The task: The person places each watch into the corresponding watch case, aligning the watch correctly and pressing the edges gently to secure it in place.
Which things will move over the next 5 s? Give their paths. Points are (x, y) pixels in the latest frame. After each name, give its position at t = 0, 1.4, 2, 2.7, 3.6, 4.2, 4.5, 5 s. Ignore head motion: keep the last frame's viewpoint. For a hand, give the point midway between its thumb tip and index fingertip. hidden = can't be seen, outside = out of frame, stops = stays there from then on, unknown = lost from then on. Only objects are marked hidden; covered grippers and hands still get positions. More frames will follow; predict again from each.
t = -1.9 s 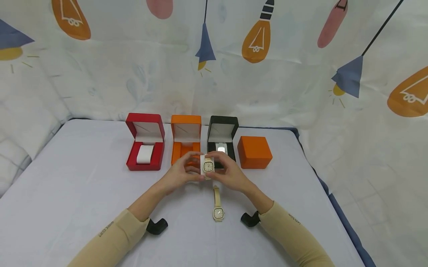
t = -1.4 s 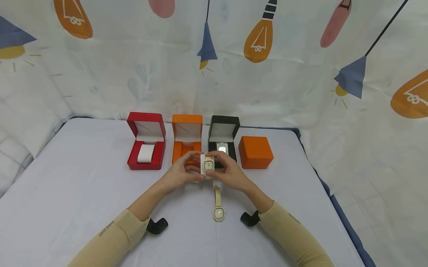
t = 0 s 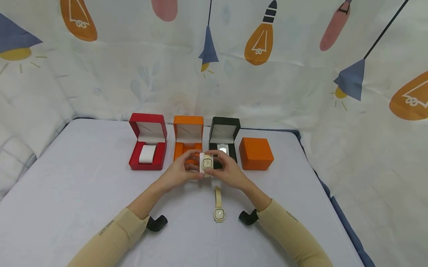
cream square-faced watch: (207, 163) (197, 158) (191, 152) stops
white watch cushion: (205, 163) (196, 159) (191, 154) stops
left hand: (196, 164) (188, 160) (181, 153) stops
right hand: (198, 164) (203, 165) (208, 170) (208, 174) stops

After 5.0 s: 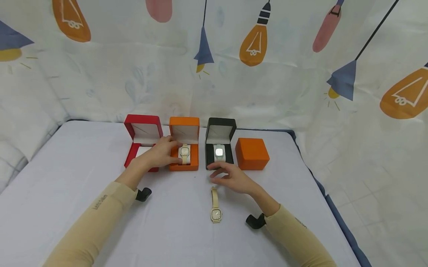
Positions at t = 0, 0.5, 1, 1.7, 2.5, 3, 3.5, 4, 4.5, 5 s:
left hand: (175, 155) (175, 154) (170, 154) (154, 152) (139, 155) (134, 156) (134, 157) (135, 155) (134, 153) (133, 151)
right hand: (203, 177) (205, 178) (207, 180) (209, 185) (209, 191) (210, 191) (212, 189) (215, 195) (212, 204) (209, 209)

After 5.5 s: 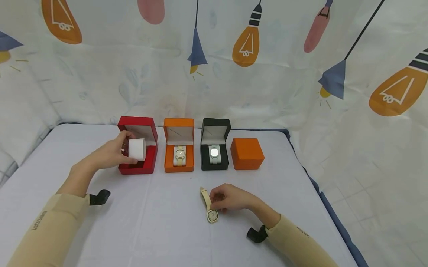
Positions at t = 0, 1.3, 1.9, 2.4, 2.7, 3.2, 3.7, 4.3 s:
cream square-faced watch: (212, 214) (213, 193) (214, 187) (213, 184) (212, 182) (211, 179) (209, 178) (207, 179)
white watch cushion: (137, 149) (147, 150) (157, 158) (171, 166) (180, 170) (188, 172) (194, 173) (197, 174)
left hand: (127, 150) (136, 150) (147, 158) (161, 167) (170, 171) (180, 172) (186, 173) (189, 175)
right hand: (204, 210) (204, 187) (206, 179) (206, 175) (205, 173) (204, 168) (202, 167) (199, 167)

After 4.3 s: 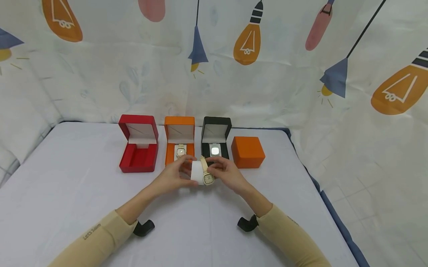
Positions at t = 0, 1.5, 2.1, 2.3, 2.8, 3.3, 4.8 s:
cream square-faced watch: (208, 177) (202, 172) stops

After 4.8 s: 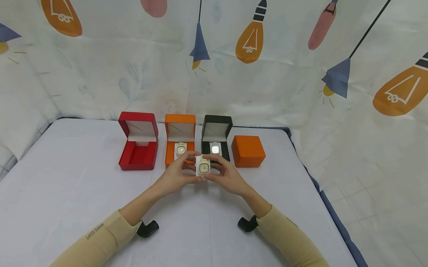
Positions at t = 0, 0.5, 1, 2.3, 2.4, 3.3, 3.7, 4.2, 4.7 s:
cream square-faced watch: (204, 168) (203, 167) (197, 164) (159, 153) (156, 153) (141, 147) (138, 146) (137, 148) (138, 151)
white watch cushion: (202, 167) (202, 168) (197, 164) (160, 154) (157, 153) (141, 148) (139, 149) (138, 150) (139, 152)
left hand: (194, 168) (193, 169) (188, 166) (149, 154) (146, 153) (130, 147) (127, 148) stops
right hand: (196, 168) (196, 167) (198, 166) (202, 175) stops

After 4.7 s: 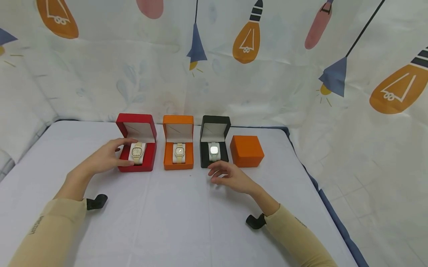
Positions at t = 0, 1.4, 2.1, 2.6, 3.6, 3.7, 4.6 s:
left hand: (126, 153) (148, 132) (185, 128) (196, 122) (205, 120) (206, 120) (208, 129)
right hand: (203, 176) (213, 148) (225, 119) (222, 114) (216, 120) (215, 120) (217, 129)

